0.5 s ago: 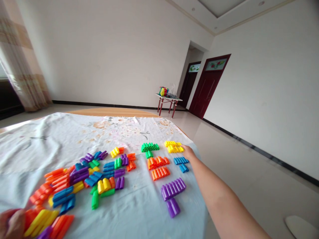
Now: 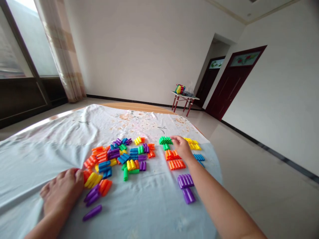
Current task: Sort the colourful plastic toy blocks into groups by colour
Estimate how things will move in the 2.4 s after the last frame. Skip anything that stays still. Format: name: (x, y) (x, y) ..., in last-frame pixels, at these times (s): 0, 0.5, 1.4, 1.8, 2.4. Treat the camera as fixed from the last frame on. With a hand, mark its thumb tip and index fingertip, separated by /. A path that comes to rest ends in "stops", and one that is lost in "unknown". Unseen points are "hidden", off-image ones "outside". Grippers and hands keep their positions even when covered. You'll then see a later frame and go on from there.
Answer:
yellow three-tube block: (131, 165) (129, 165) (132, 180) (134, 192) (134, 192)
green two-tube block: (125, 173) (125, 173) (126, 190) (126, 190) (150, 168)
right hand: (174, 141)/(170, 138) (132, 176)/(125, 167) (126, 200)/(122, 186) (125, 201)/(123, 185) (153, 174)/(149, 162)

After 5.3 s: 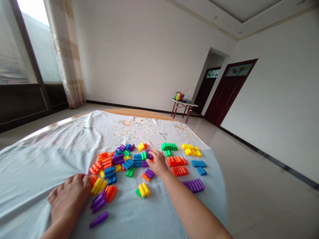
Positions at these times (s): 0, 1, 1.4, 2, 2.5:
purple two-tube block: (149, 173) (152, 189) stops
purple tube block: (146, 163) (148, 182) stops
orange two-tube block: (150, 157) (154, 175) stops
long purple tube block: (99, 201) (99, 201) (99, 201) (111, 209) (111, 209)
long orange tube block: (111, 193) (111, 193) (111, 193) (119, 197) (118, 196)
long yellow tube block: (99, 186) (99, 186) (97, 186) (104, 188) (109, 190)
long blue tube block: (110, 172) (110, 172) (110, 172) (127, 183) (123, 183)
right hand: (148, 160)/(148, 153) (152, 176)/(151, 170) (155, 174)/(153, 169) stops

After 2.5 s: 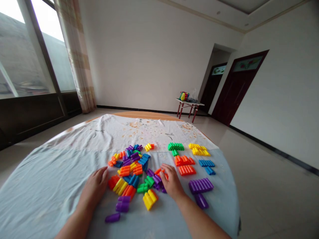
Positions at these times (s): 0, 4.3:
left hand: (107, 171)/(108, 169) (110, 174)/(104, 185)
right hand: (163, 172)/(160, 166) (171, 168)/(166, 165)

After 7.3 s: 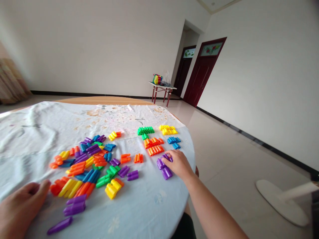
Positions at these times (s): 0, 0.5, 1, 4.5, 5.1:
right hand: (164, 159)/(165, 155) (163, 158)/(163, 159) (134, 179)/(128, 172) (142, 144)/(137, 143) (105, 187)/(100, 181)

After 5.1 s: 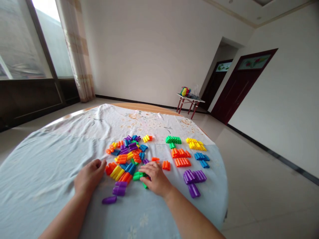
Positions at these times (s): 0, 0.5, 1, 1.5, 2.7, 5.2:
green two-tube block: (138, 176) (136, 184) (136, 186) (137, 187) (148, 168) (172, 135)
right hand: (140, 180)/(138, 173) (139, 184)/(134, 180) (135, 196)/(134, 183) (138, 195)/(134, 184) (150, 175)/(148, 164) (173, 136)/(168, 133)

